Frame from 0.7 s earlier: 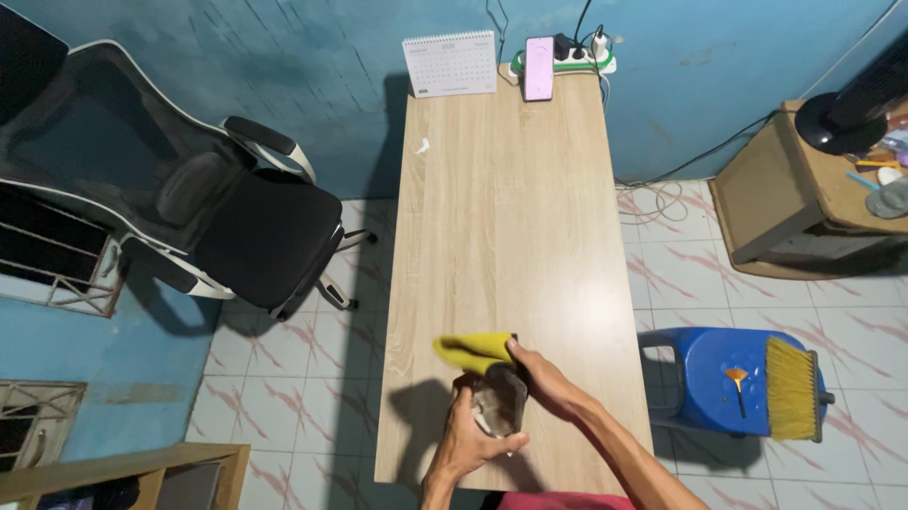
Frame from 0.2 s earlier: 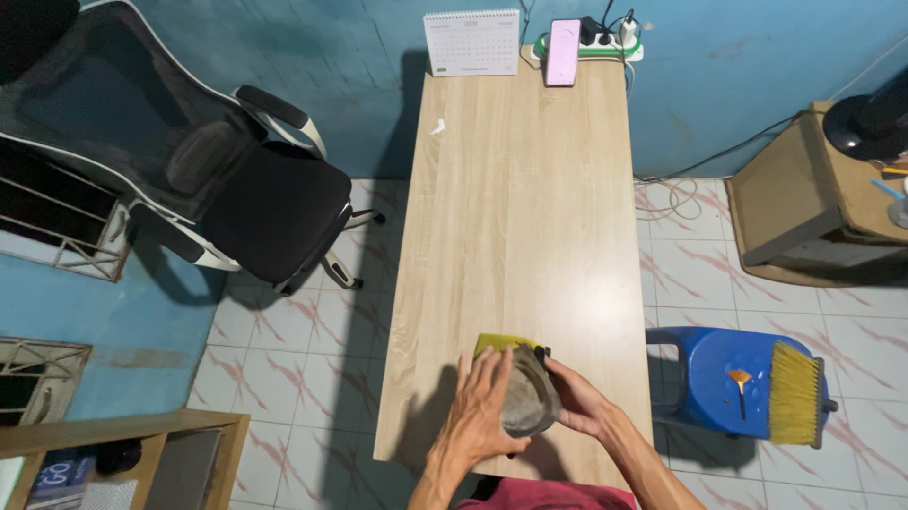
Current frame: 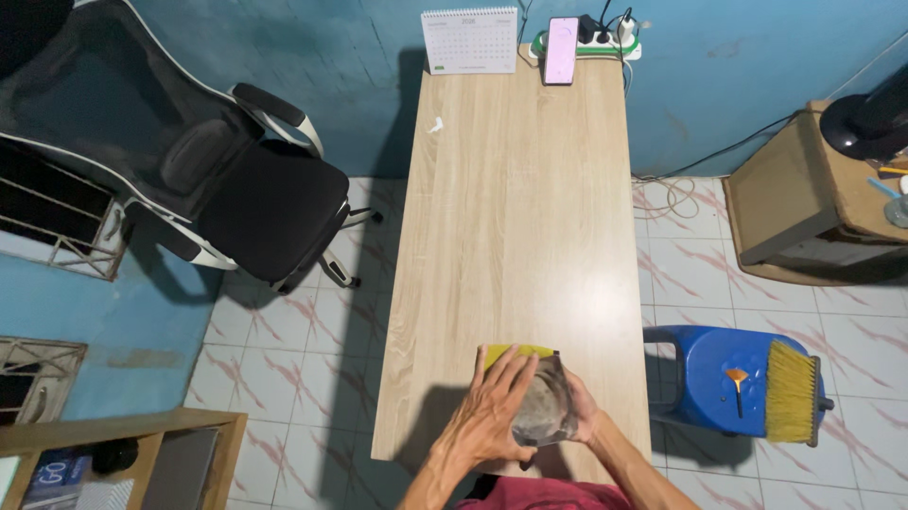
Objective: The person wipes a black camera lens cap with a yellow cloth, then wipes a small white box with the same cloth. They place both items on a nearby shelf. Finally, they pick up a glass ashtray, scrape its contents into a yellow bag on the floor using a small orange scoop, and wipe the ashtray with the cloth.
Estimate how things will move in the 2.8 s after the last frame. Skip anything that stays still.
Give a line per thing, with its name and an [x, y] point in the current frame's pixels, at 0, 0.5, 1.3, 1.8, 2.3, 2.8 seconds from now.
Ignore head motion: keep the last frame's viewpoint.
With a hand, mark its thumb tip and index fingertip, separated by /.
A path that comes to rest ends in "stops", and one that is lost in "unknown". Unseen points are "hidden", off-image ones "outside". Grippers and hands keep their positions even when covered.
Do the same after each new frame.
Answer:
square glass ashtray: [542, 402] [516, 360] [500, 363] [526, 386] [537, 374] [519, 358]
yellow cloth with black trim: [519, 354] [544, 398] [531, 351] [524, 334] [539, 331] [545, 323]
left hand: [529, 455]/[532, 355] [542, 390]/[474, 328] [503, 351]/[508, 351] [529, 429]/[501, 343] [523, 425]/[492, 329] [471, 374]/[489, 352]
right hand: [559, 364]/[525, 369] [554, 368]/[519, 369] [530, 369]/[525, 359] [525, 335]/[514, 358] [567, 344]/[532, 351] [554, 343]/[532, 346]

